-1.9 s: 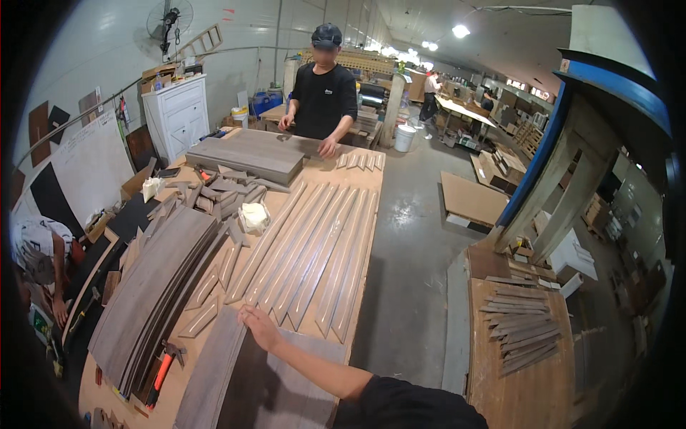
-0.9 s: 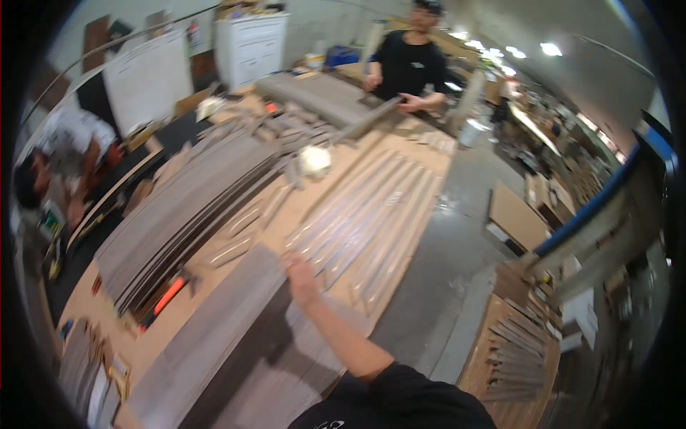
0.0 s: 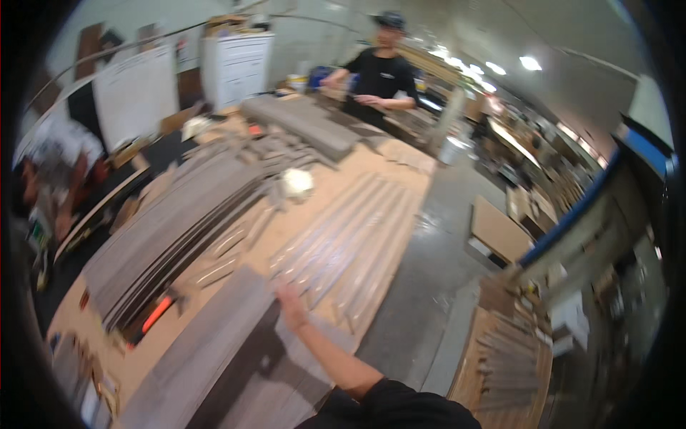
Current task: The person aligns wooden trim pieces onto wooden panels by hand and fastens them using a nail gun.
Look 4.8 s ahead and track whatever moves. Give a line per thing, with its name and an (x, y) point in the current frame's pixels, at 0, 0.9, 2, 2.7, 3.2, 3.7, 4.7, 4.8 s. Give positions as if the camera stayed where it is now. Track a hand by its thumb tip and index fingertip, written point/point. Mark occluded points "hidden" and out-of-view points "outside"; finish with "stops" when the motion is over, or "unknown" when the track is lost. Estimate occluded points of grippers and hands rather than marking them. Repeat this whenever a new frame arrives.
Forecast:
grey wood-grain panel: (198, 359) (223, 369) (247, 354) (250, 350) (238, 354) (212, 372) (194, 409) (195, 410)
small grey wooden spacer block: hidden (300, 309) hidden hidden (340, 307) (331, 301) (152, 371) (152, 372)
left hand: (113, 381)/(115, 373) outside (226, 312)/(222, 315) (226, 311)/(221, 317) (208, 335)/(200, 324) outside outside outside
right hand: (285, 291)/(279, 281) (292, 311)/(298, 302) (332, 337)/(333, 325) (334, 333)/(336, 330) (326, 328)/(330, 327) (321, 317)/(316, 297) (153, 377)/(156, 371) (153, 378)/(156, 373)

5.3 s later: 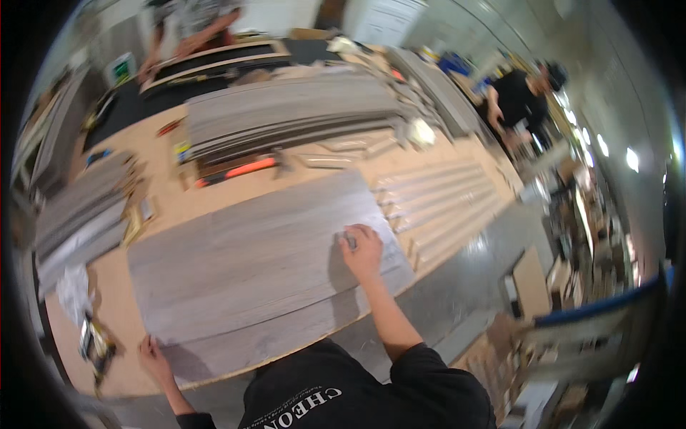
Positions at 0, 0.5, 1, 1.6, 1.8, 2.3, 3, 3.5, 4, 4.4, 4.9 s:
grey wood-grain panel: (255, 257) (277, 252) (282, 252) (308, 250) (311, 248) (314, 247) (314, 247) (316, 246) (319, 246) (307, 244) (267, 257)
small grey wooden spacer block: (349, 240) (396, 250) (400, 252) hidden hidden hidden hidden hidden hidden hidden (306, 224)
left hand: (150, 339)/(148, 336) (134, 328)/(137, 336) (132, 329)/(136, 334) (300, 215)/(294, 209) (300, 212)/(294, 210) (302, 210)/(296, 213) (307, 207)/(299, 210) (315, 208)/(306, 212) (318, 209)/(309, 212) (323, 252)/(322, 236) (306, 312)/(301, 290)
right hand: (339, 241)/(345, 229) (391, 248)/(394, 252) (392, 251)/(395, 250) (379, 275)/(391, 253) (381, 276)/(392, 254) (384, 274)/(392, 255) (386, 271)/(391, 264) (392, 271)/(396, 271) (396, 271)/(399, 271) (387, 253)/(387, 239) (301, 227)/(304, 220)

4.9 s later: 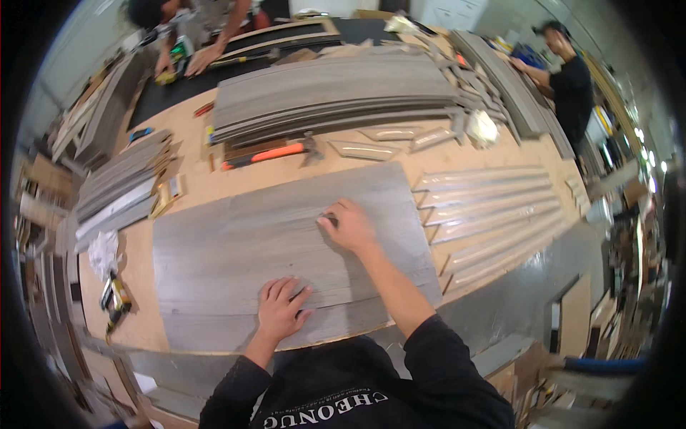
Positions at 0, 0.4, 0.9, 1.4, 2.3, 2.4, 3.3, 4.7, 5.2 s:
grey wood-grain panel: (281, 249) (260, 257) (231, 251) (232, 257) (242, 256) (242, 256) (249, 255) (256, 252) (253, 249)
yellow pneumatic nail gun: (115, 299) (115, 299) (115, 299) (125, 299) (153, 330) (154, 329) (150, 320) (142, 256) (143, 259)
small grey wooden spacer block: (330, 219) (330, 212) (250, 214) (275, 241) stops
left hand: (310, 312)/(309, 289) (262, 317)/(244, 304) (215, 311)/(197, 308) (134, 314)/(122, 292) (156, 341)/(148, 323) (157, 343)/(147, 322) (151, 330)/(144, 315) (143, 266)/(135, 257) (144, 271)/(134, 259)
right hand: (323, 221)/(329, 215) (306, 223)/(309, 215) (212, 232)/(217, 224) (214, 257)/(210, 239) (198, 264)/(198, 246) (199, 263)/(197, 246) (198, 262)/(197, 244) (246, 232)/(249, 210) (245, 233)/(248, 210)

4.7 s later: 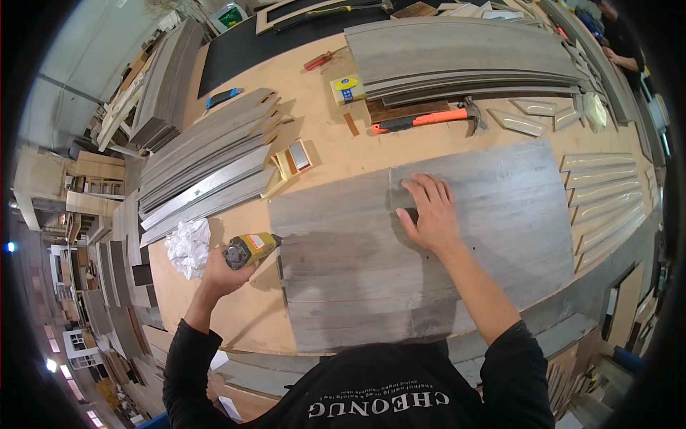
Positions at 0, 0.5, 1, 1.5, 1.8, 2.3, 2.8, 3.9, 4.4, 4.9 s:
grey wood-grain panel: (420, 234) (417, 231) (420, 231) (440, 233) (450, 231) (453, 232) (448, 231) (474, 229) (505, 219) (521, 218)
yellow pneumatic nail gun: (249, 250) (248, 252) (248, 241) (291, 335) (345, 344) (340, 340) (336, 337) (402, 325) (470, 317) (479, 309)
left hand: (255, 264)/(238, 253) (252, 268)/(236, 255) (253, 256)/(247, 248) (305, 350)/(294, 333) (360, 352)/(351, 347) (353, 344)/(346, 341) (348, 342)/(340, 340) (415, 336)/(399, 328) (478, 329)/(465, 320) (486, 322)/(473, 313)
right hand: (405, 211)/(410, 184) (404, 212)/(409, 185) (403, 211)/(408, 184) (406, 229)/(405, 199) (500, 254)/(499, 225) (554, 250)/(562, 218) (557, 254)/(562, 217) (550, 257)/(557, 215) (551, 260)/(554, 225) (557, 250)/(557, 222)

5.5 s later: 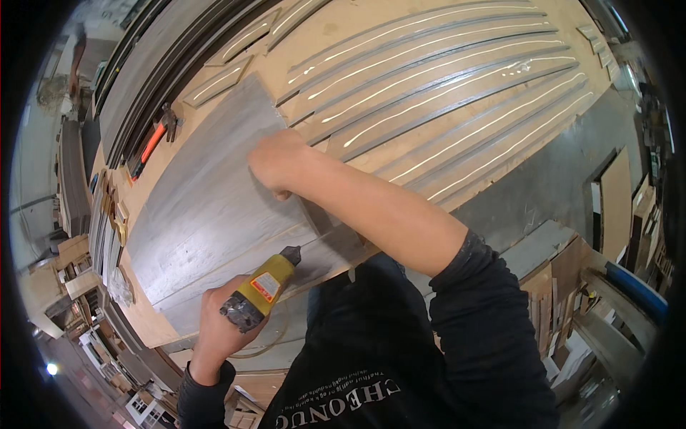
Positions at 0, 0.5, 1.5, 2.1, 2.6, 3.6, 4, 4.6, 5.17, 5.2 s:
grey wood-grain panel: (209, 214) (207, 213) (201, 204) (208, 187) (211, 180) (207, 213) (211, 211) (213, 208) (220, 205) (220, 205)
yellow pneumatic nail gun: (260, 287) (268, 280) (268, 268) (231, 212) (235, 209) (213, 161) (204, 152) (208, 161) (198, 297) (200, 299)
left hand: (266, 309)/(258, 293) (274, 300)/(267, 281) (270, 289)/(262, 270) (232, 235)/(226, 212) (238, 229)/(233, 211) (222, 181)/(215, 165) (211, 174)/(207, 153) (215, 185)/(207, 159) (212, 315)/(191, 300) (217, 317)/(195, 303)
right hand: (293, 192)/(283, 181) (282, 194)/(277, 185) (281, 196)/(274, 185) (301, 225)/(302, 193) (294, 226)/(299, 193) (276, 189)/(280, 158) (276, 191)/(281, 160) (273, 193)/(281, 168) (321, 209)/(349, 229) (320, 207)/(350, 226)

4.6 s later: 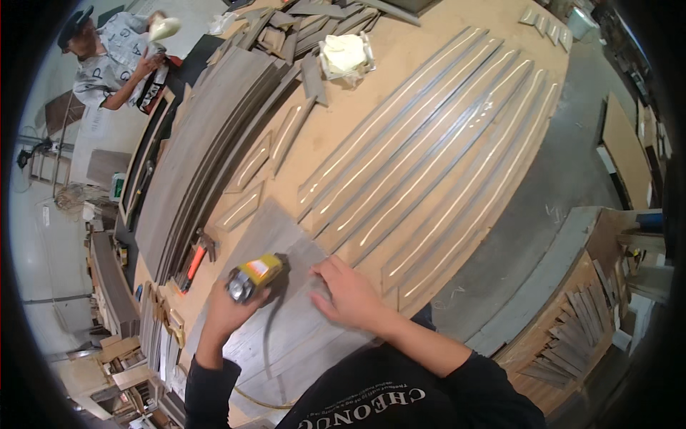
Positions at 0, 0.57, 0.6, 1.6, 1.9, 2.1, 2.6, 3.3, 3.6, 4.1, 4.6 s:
yellow pneumatic nail gun: (254, 277) (266, 381) (268, 383) (206, 347) (218, 317) (223, 315) (220, 326) (211, 335) (210, 335) (204, 355) (200, 355)
left hand: (265, 295)/(252, 275) (282, 394)/(260, 385) (286, 395)/(264, 387) (216, 362)/(207, 349) (227, 333)/(224, 324) (231, 328)/(227, 318) (228, 336)/(224, 330) (218, 345)/(215, 342) (217, 344)/(214, 342) (209, 356)/(208, 357) (206, 356)/(206, 356)
right hand: (314, 292)/(315, 272) (354, 301)/(379, 309) (353, 299)/(380, 306) (261, 269)/(262, 261) (251, 258)/(245, 242) (250, 260)/(243, 242) (253, 262)/(245, 244) (229, 292)/(221, 278) stops

